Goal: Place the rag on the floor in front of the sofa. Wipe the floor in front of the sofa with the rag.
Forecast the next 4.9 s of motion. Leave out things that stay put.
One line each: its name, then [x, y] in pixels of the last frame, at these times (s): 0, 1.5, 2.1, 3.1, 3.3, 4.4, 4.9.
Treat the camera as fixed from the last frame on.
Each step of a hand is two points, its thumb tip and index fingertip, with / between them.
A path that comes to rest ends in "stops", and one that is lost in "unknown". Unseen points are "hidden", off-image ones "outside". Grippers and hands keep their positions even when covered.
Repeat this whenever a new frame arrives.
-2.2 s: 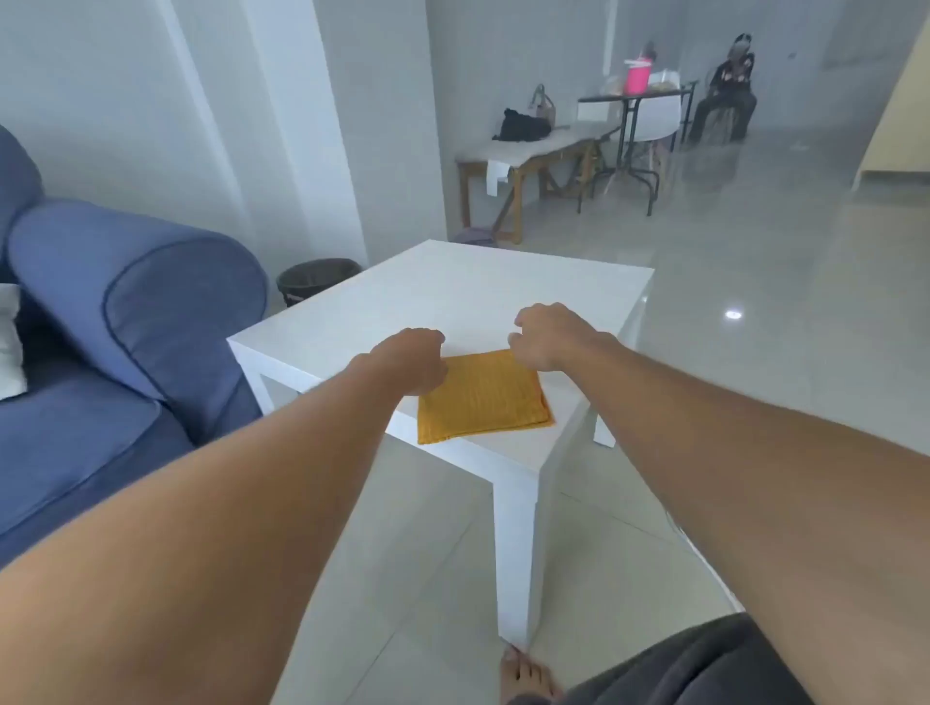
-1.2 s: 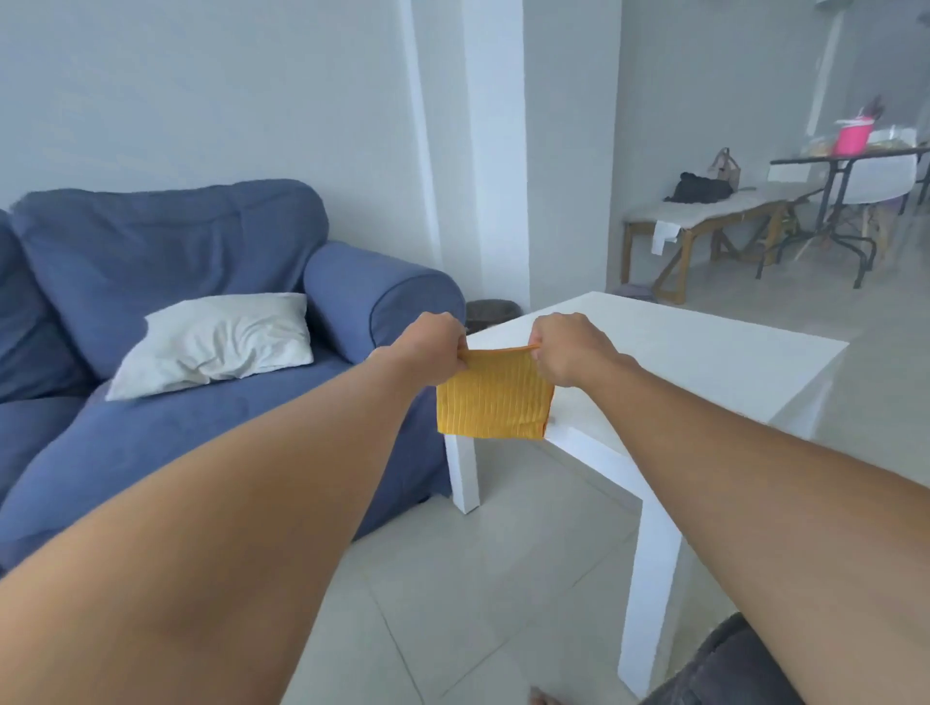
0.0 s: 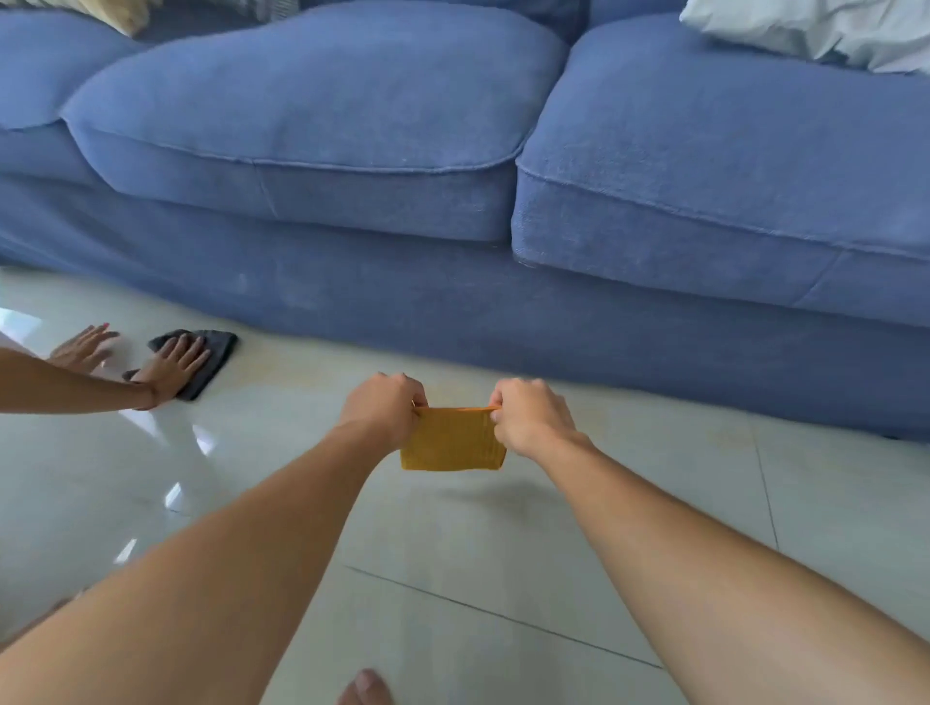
yellow rag: [453, 439] [401, 515] [478, 388] [508, 399] [560, 409] [644, 448] [554, 504]
left hand: [399, 405]/[422, 405] [446, 519]/[445, 476] [516, 380]/[503, 361] [548, 397]/[534, 373] [602, 413]/[590, 385] [696, 464]/[683, 428] [605, 518]/[594, 473]
right hand: [505, 413]/[497, 411] [564, 503]/[573, 478] [572, 524]/[583, 487] [648, 555]/[663, 517] [643, 556]/[661, 516] [746, 587]/[760, 553] [810, 607]/[827, 578]

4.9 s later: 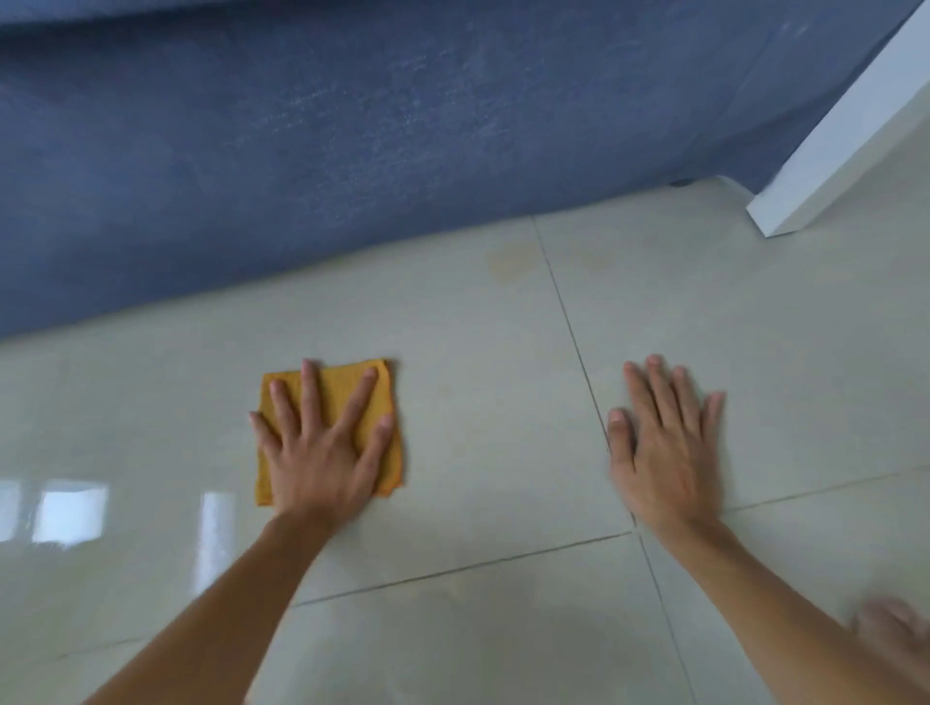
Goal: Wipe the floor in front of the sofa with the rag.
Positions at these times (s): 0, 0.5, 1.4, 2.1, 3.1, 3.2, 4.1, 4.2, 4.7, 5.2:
yellow rag: [330, 432] [533, 293] [587, 277] [522, 246] [669, 253] [717, 293] [224, 510] [135, 526] [284, 388] [497, 521]
left hand: [384, 423]/[363, 373] [589, 298]/[574, 255] [645, 285]/[631, 243] [576, 237]/[552, 205] [733, 261]/[715, 220] [785, 314]/[775, 267] [282, 501]/[269, 441] [197, 506]/[179, 449] [337, 372]/[313, 329] [559, 521]/[537, 452]
right hand: [623, 415]/[638, 372] [642, 406]/[651, 367] [707, 399]/[717, 363] [752, 391]/[769, 354] [807, 335]/[795, 326] [831, 313]/[814, 309] [498, 452]/[503, 416] [493, 456]/[500, 415] [493, 454]/[501, 413] [592, 461]/[589, 421]

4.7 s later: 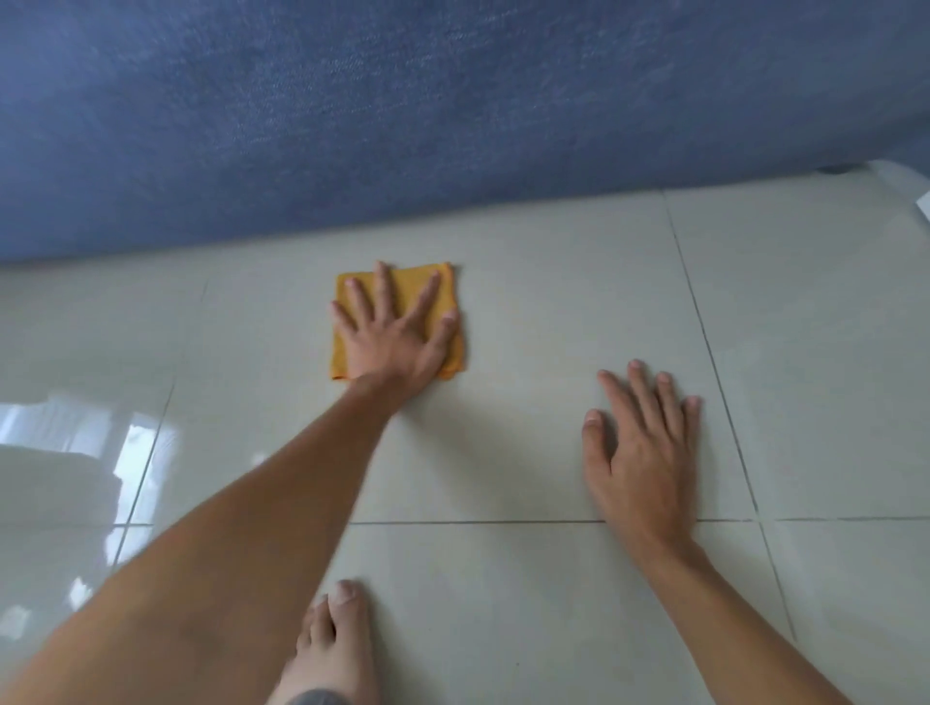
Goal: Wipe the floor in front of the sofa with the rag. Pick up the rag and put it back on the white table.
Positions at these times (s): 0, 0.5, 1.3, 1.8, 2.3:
yellow rag: [397, 323] [604, 479] [628, 498] hidden hidden
left hand: [450, 315]/[431, 272] [678, 488]/[654, 418] [576, 404]/[605, 402] unknown
right hand: [603, 414]/[613, 377] [716, 436]/[714, 396] [716, 441]/[691, 419] unknown

